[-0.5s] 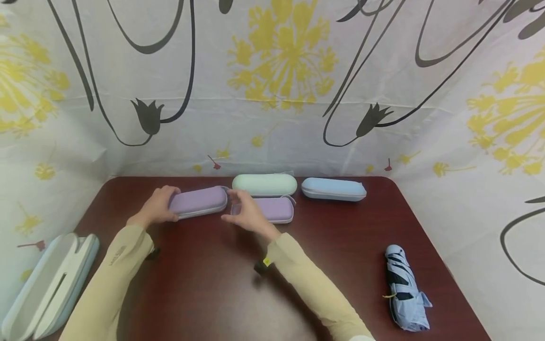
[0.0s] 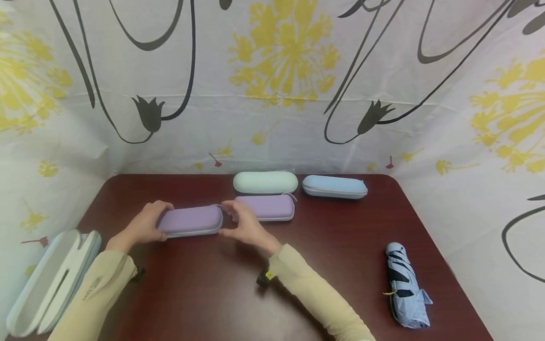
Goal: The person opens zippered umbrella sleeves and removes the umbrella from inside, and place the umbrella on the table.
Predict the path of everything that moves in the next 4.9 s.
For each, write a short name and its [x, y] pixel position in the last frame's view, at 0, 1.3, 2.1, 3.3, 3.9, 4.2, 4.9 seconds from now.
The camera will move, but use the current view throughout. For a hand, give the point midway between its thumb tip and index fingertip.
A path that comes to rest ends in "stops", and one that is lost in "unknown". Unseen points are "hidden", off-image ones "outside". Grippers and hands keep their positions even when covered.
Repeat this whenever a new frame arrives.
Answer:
purple zippered umbrella case: [191, 221] [181, 235] [212, 248] [267, 256] stops
left hand: [174, 222] [166, 236] [197, 248] [248, 253] stops
right hand: [226, 218] [211, 231] [242, 246] [303, 253] [299, 243] [297, 245] [302, 245]

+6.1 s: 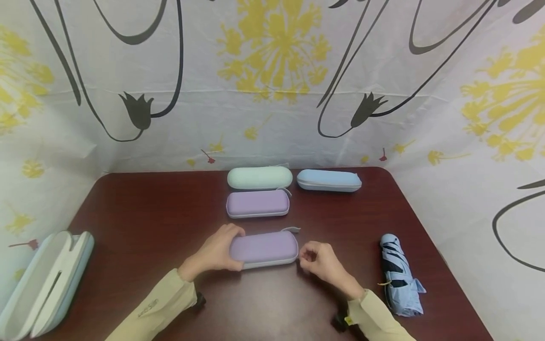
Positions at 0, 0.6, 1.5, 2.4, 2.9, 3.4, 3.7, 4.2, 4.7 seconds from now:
purple zippered umbrella case: [264, 249] [264, 249] [264, 252] [262, 260] [261, 264] [256, 270] stops
left hand: [248, 251] [248, 251] [249, 258] [251, 274] [254, 281] [252, 241] [265, 239] [270, 245] [268, 246]
right hand: [307, 260] [301, 263] [297, 261] [291, 263] [286, 265] stops

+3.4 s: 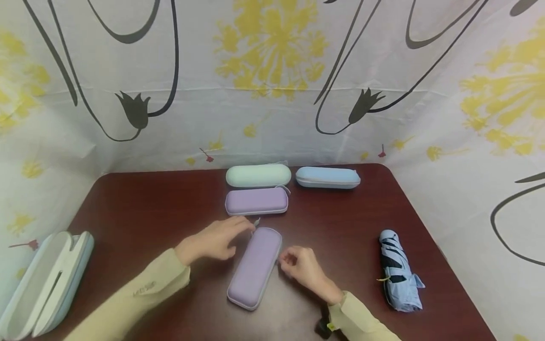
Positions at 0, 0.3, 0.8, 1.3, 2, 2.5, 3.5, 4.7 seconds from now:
left hand: [251, 239] [264, 237] [269, 242] [267, 244] [261, 243] [258, 243] [250, 245] [245, 247]
right hand: [287, 262] [286, 262] [286, 262] [286, 263] [281, 270] [281, 275] [286, 281] [301, 281]

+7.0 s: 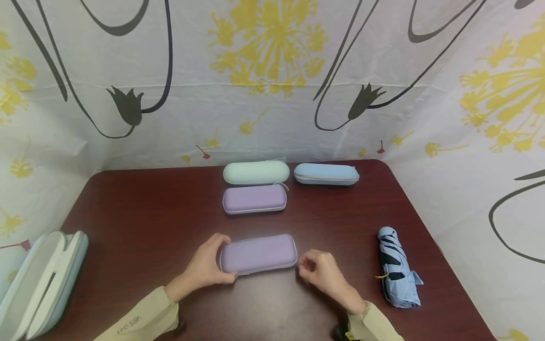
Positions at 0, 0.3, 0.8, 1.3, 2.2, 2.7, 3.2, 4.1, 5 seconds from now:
left hand: [238, 259] [238, 259] [238, 260] [238, 259] [238, 259] [238, 259] [238, 259] [237, 244] [254, 223]
right hand: [307, 268] [303, 271] [293, 274] [289, 275] [276, 279] [262, 282] [260, 279] [288, 258] [279, 281]

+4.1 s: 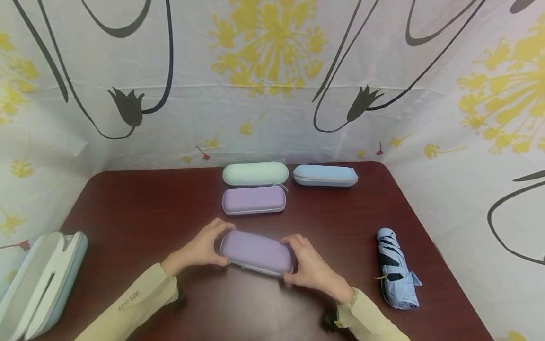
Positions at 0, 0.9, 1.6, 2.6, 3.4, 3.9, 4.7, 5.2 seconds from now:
left hand: [236, 244] [253, 224] [253, 236] [260, 239] [245, 246] [240, 246] stops
right hand: [287, 258] [278, 282] [283, 256] [277, 256] [276, 253] [269, 229] [256, 232] [255, 232]

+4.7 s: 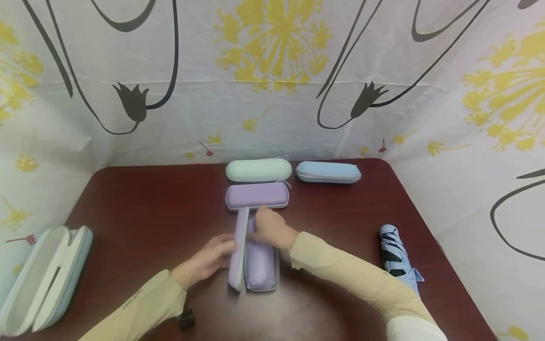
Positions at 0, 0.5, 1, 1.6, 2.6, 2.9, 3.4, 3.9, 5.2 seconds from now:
purple zippered umbrella case: [252, 251] [253, 251] [253, 250] [252, 250] [252, 253] [250, 252] [243, 253] [218, 248] [125, 240]
folded purple umbrella: [261, 253] [262, 251] [261, 251] [263, 250] [264, 247] [269, 240] [294, 233] [324, 234] [357, 246]
left hand: [243, 243] [242, 244] [242, 243] [242, 242] [245, 245] [244, 246] [235, 244] [210, 242] [127, 236]
right hand: [259, 228] [259, 227] [261, 225] [267, 221] [273, 217] [282, 210] [306, 205] [339, 207] [367, 220]

